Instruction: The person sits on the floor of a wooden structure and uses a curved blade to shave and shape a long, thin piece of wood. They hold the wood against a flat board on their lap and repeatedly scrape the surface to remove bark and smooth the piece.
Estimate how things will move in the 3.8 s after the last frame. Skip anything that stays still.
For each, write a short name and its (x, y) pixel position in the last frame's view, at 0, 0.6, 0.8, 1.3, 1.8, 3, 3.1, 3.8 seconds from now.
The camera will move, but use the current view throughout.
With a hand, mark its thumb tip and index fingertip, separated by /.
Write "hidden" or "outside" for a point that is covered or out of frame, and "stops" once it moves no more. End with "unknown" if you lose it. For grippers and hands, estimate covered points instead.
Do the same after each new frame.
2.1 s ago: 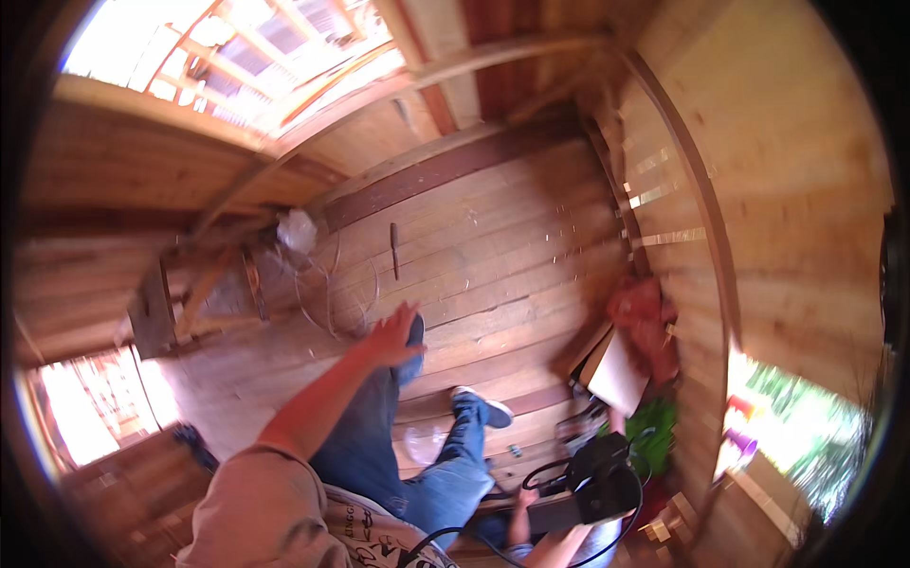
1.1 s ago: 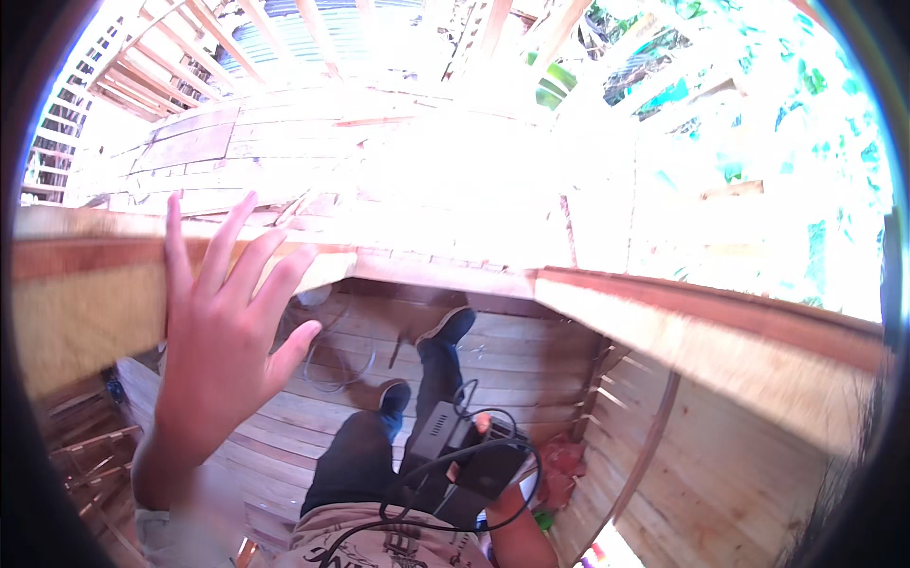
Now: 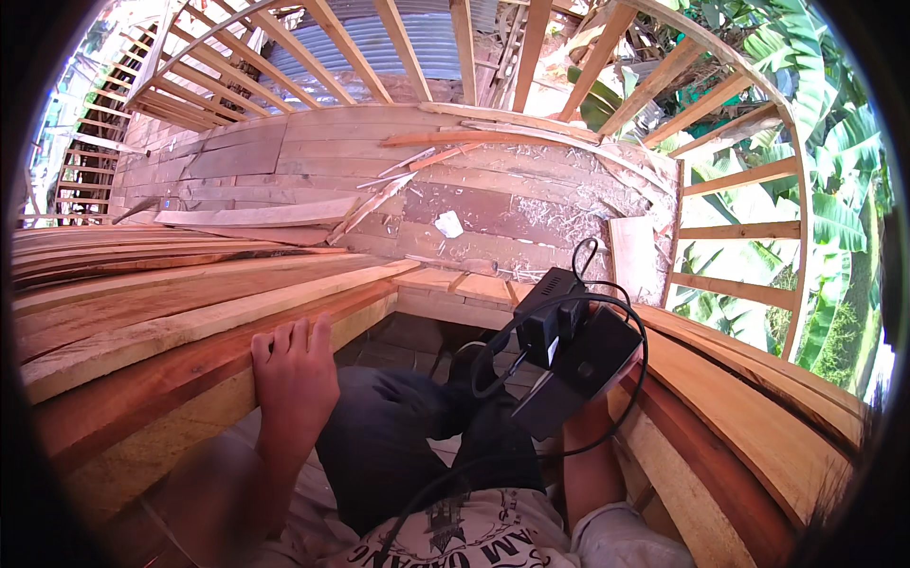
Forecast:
black rectangular power bank: (580, 372) (598, 370) (595, 381) (594, 363) (608, 264) outside outside outside
small black vented box with cable: (550, 312) (580, 309) (577, 320) (574, 304) (597, 213) outside outside outside
left hand: (328, 351)/(320, 320) (339, 355)/(325, 322) (345, 360)/(328, 322) (366, 366)/(336, 317) (352, 276)/(333, 253) outside stops
right hand: (636, 348)/(601, 310) (642, 354)/(631, 317) (648, 351)/(637, 322) (666, 348)/(627, 301) (685, 277)/(646, 225) outside outside outside

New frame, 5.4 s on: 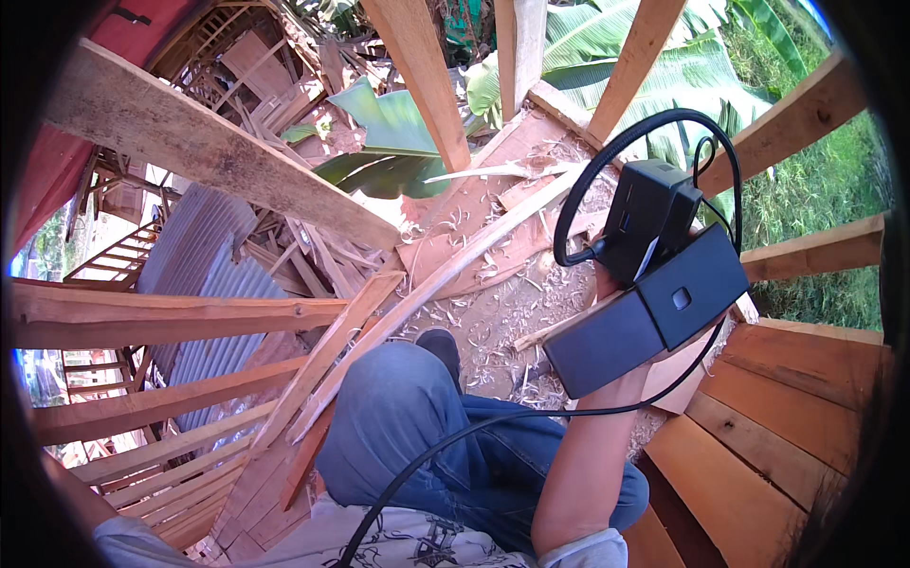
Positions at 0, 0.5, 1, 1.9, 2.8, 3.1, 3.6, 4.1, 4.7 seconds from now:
black rectangular power bank: (647, 312) outside outside (449, 530) (268, 485) (289, 493) (305, 490) (320, 503) (308, 499)
small black vented box with cable: (648, 217) (573, 548) outside (433, 483) (278, 499) (319, 513) (306, 492) (294, 492) (284, 481)
right hand: (710, 299)/(685, 230) outside/(613, 563) outside (485, 544)/(483, 477) (259, 484)/(261, 459) (288, 499)/(286, 471) (305, 493)/(300, 463) (322, 509)/(317, 476) (310, 501)/(303, 475)

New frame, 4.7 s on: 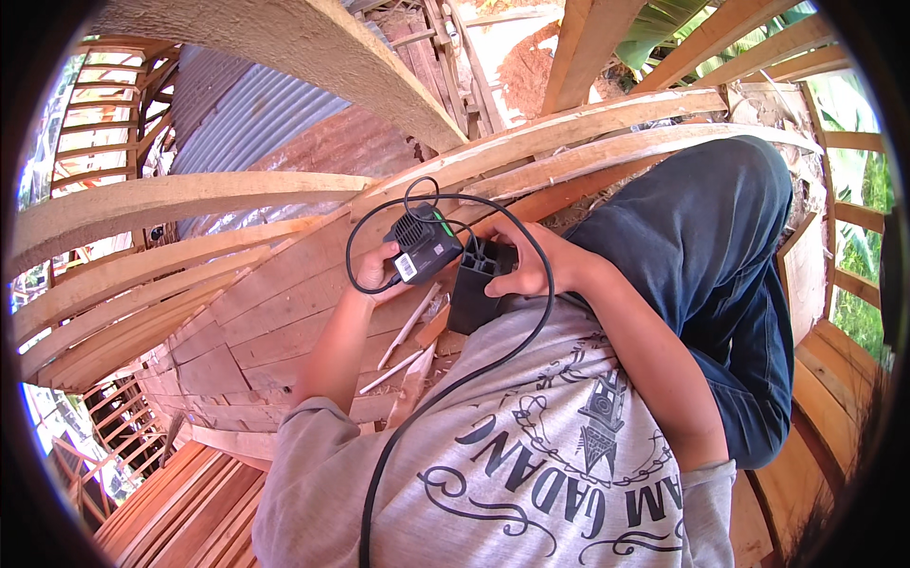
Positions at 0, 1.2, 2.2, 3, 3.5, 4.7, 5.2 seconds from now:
black rectangular power bank: (481, 285) (496, 352) (449, 373) (468, 360) (466, 359) hidden hidden
small black vented box with cable: (424, 243) (630, 456) (401, 365) (425, 356) (441, 368) (549, 337) (549, 337)
left hand: (397, 248)/(431, 220) (431, 380)/(428, 310) (412, 374)/(423, 349) (431, 356)/(440, 346) (433, 368)/(434, 358) (425, 329)/(417, 312) (384, 311)/(365, 304)
right hand: (497, 290)/(485, 241) (525, 332)/(484, 266) (495, 280)/(484, 266) (497, 290)/(486, 272) (513, 327)/(488, 303) (639, 339)/(630, 305) (739, 372)/(742, 332)

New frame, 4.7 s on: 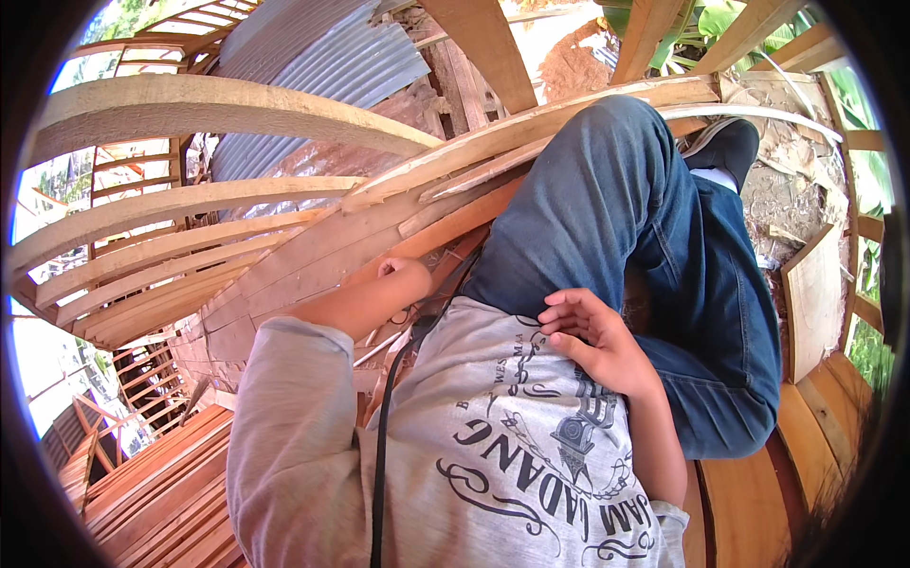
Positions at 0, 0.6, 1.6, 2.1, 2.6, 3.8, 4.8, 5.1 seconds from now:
flat rectangular wooden board: (812, 298) (812, 298) (812, 298) (812, 298) (812, 298) (805, 300) (814, 316) (788, 352)
left hand: (400, 313)/(399, 297) (361, 293)/(349, 286) unknown
right hand: (552, 339)/(548, 303) (671, 396)/(681, 350) (835, 441)/(855, 414) (806, 412)/(818, 392) (806, 402)/(822, 379) (782, 299)/(768, 298) (806, 336)/(800, 327) (767, 413)/(773, 375)

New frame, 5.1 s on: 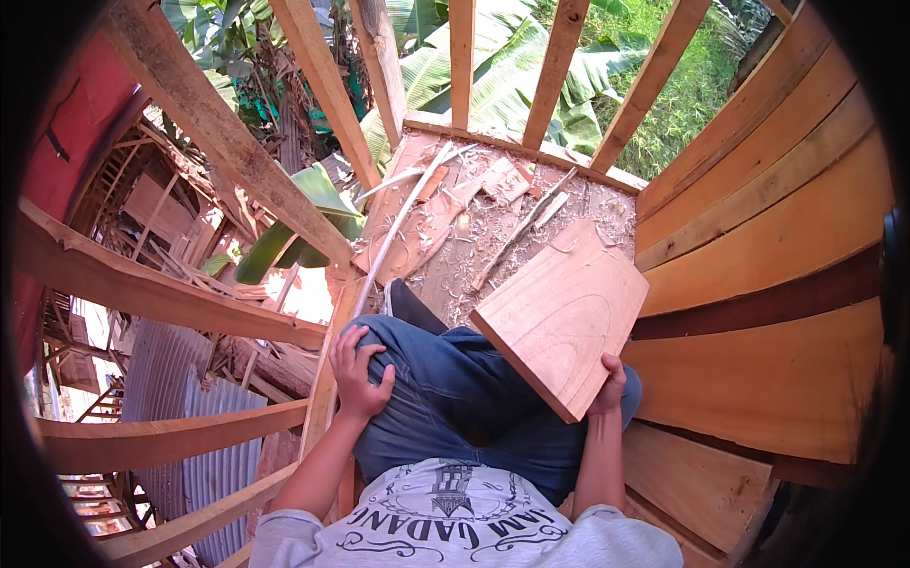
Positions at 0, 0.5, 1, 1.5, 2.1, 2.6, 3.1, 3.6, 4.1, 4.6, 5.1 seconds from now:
flat rectangular wooden board: (562, 318) (499, 383) (483, 385) (492, 394) (500, 378) (494, 372) (488, 385) (503, 405) (505, 378) stops
curved knife with wooden handle: (519, 288) (519, 288) (519, 288) (519, 288) (519, 288) (510, 288) (555, 267) (591, 263) (578, 252) (577, 245) (587, 235)
long thin stick with partial bark: (522, 227) (522, 227) (522, 227) (522, 227) (522, 227) (522, 227) (522, 227) (522, 227) (525, 223) (534, 215) (558, 165)
left hand: (388, 367)/(379, 353) (389, 369)/(378, 359) (420, 376)/(402, 350) (441, 427)/(429, 384) (447, 372)/(441, 329) (490, 276)/(482, 289) (490, 287)/(480, 288) (532, 315)/(516, 308) (484, 266)/(476, 264) (485, 265)/(479, 258) (500, 233)/(485, 234)
right hand: (605, 354)/(586, 330) (551, 420)/(534, 395) (527, 421)/(522, 401) (531, 447)/(540, 420) (565, 309)/(571, 300) (539, 286)/(530, 270) (575, 286)/(584, 280) (590, 280)/(582, 295) (559, 298)/(562, 294) (560, 292)/(564, 287) (583, 264)/(582, 274)

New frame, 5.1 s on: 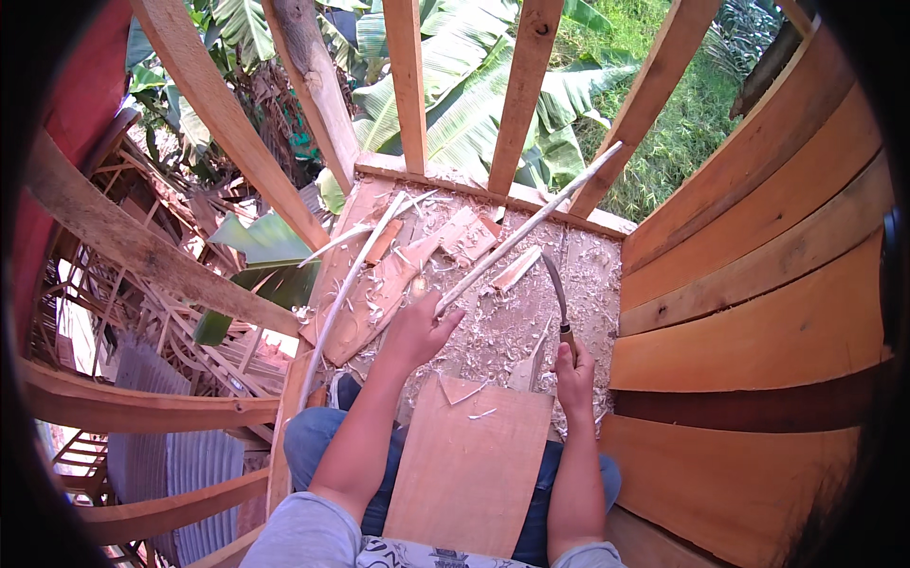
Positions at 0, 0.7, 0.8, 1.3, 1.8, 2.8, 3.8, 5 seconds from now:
curved knife with wooden handle: (562, 312) (525, 288) (536, 291) (578, 294) (644, 322) (521, 318) (571, 314) (522, 334)
long thin stick with partial bark: (526, 229) (574, 246) (580, 254) (565, 198) (591, 314) (557, 242) (585, 280) (580, 267)
left hand: (455, 313)/(440, 311) (470, 324)/(452, 316) (470, 321)/(453, 313) (454, 315)/(443, 310) (488, 360)/(476, 341) (482, 346)/(476, 332) (480, 363)/(471, 344) (481, 362)/(470, 345)
right hand: (556, 344)/(556, 352) (546, 327)/(571, 324) (577, 320)/(593, 327) (575, 330)/(580, 340) (578, 335)/(576, 343) (540, 340)/(562, 356) (576, 334)/(591, 345) (544, 341)/(566, 359)

